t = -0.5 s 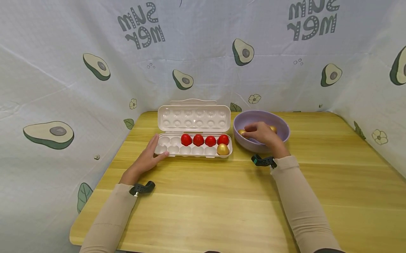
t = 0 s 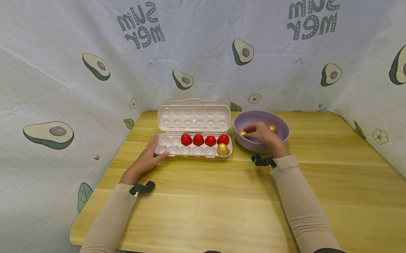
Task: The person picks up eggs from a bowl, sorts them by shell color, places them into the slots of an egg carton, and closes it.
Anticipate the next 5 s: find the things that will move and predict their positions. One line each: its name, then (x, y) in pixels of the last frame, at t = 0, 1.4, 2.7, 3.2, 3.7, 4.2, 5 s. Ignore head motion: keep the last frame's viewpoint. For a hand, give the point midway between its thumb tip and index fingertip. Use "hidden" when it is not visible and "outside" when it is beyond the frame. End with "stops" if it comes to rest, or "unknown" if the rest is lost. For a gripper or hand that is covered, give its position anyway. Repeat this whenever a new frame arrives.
golden egg: (242, 133) (244, 135) (242, 128) (238, 125) (232, 122) (226, 125) (218, 132)
right hand: (251, 133) (252, 137) (249, 129) (246, 123) (240, 120) (234, 124) (225, 132)

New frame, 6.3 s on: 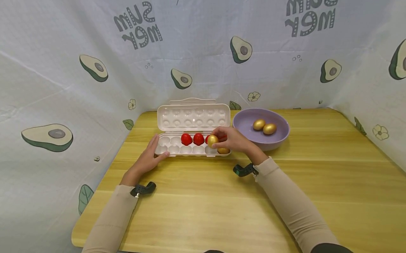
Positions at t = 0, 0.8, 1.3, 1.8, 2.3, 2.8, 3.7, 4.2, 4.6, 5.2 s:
right hand: (218, 142) (220, 145) (220, 144) (222, 142) (227, 136) (237, 127) (261, 119) (270, 118) (273, 118) (272, 123)

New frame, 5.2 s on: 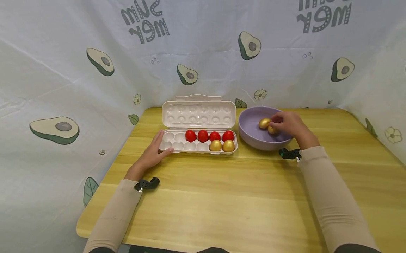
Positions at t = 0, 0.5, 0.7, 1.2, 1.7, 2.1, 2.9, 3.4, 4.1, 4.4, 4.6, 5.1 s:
golden egg: (273, 129) (271, 131) (271, 131) (269, 133) (267, 135) (268, 134) (268, 129) (259, 121) (240, 113) (234, 113) (229, 114) (219, 117)
right hand: (279, 123) (276, 131) (275, 131) (272, 134) (272, 136) (272, 135) (273, 128) (263, 119) (246, 112) (240, 112) (234, 113) (223, 116)

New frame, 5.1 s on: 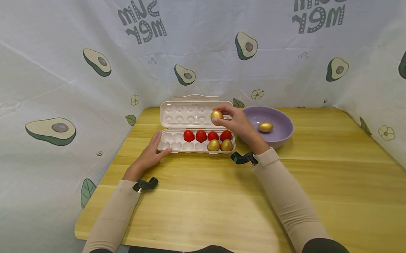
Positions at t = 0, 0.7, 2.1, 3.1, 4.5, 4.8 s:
golden egg: (217, 117) (213, 122) (202, 136) (200, 145) stops
right hand: (221, 115) (218, 121) (207, 135) (205, 146) (220, 127) (230, 120)

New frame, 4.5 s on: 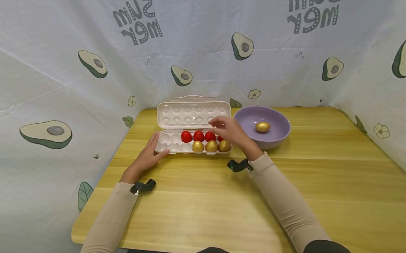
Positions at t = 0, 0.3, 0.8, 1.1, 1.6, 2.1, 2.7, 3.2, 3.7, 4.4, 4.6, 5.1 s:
right hand: (217, 127) (227, 120) (242, 115) (252, 114) (264, 114) (268, 116) (267, 119) (267, 122) (265, 127) (265, 129) (265, 127) (266, 122)

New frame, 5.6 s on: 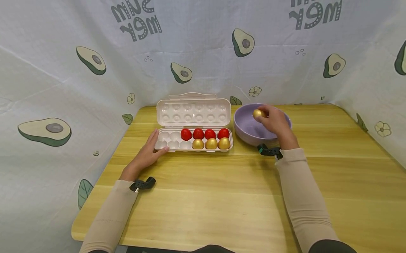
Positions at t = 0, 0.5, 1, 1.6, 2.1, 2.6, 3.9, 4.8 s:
golden egg: (258, 114) (253, 110) (243, 110) (224, 113) (211, 118) (201, 123) (186, 134) (186, 141)
right hand: (265, 113) (261, 109) (250, 109) (230, 111) (217, 117) (206, 122) (192, 135) (191, 141)

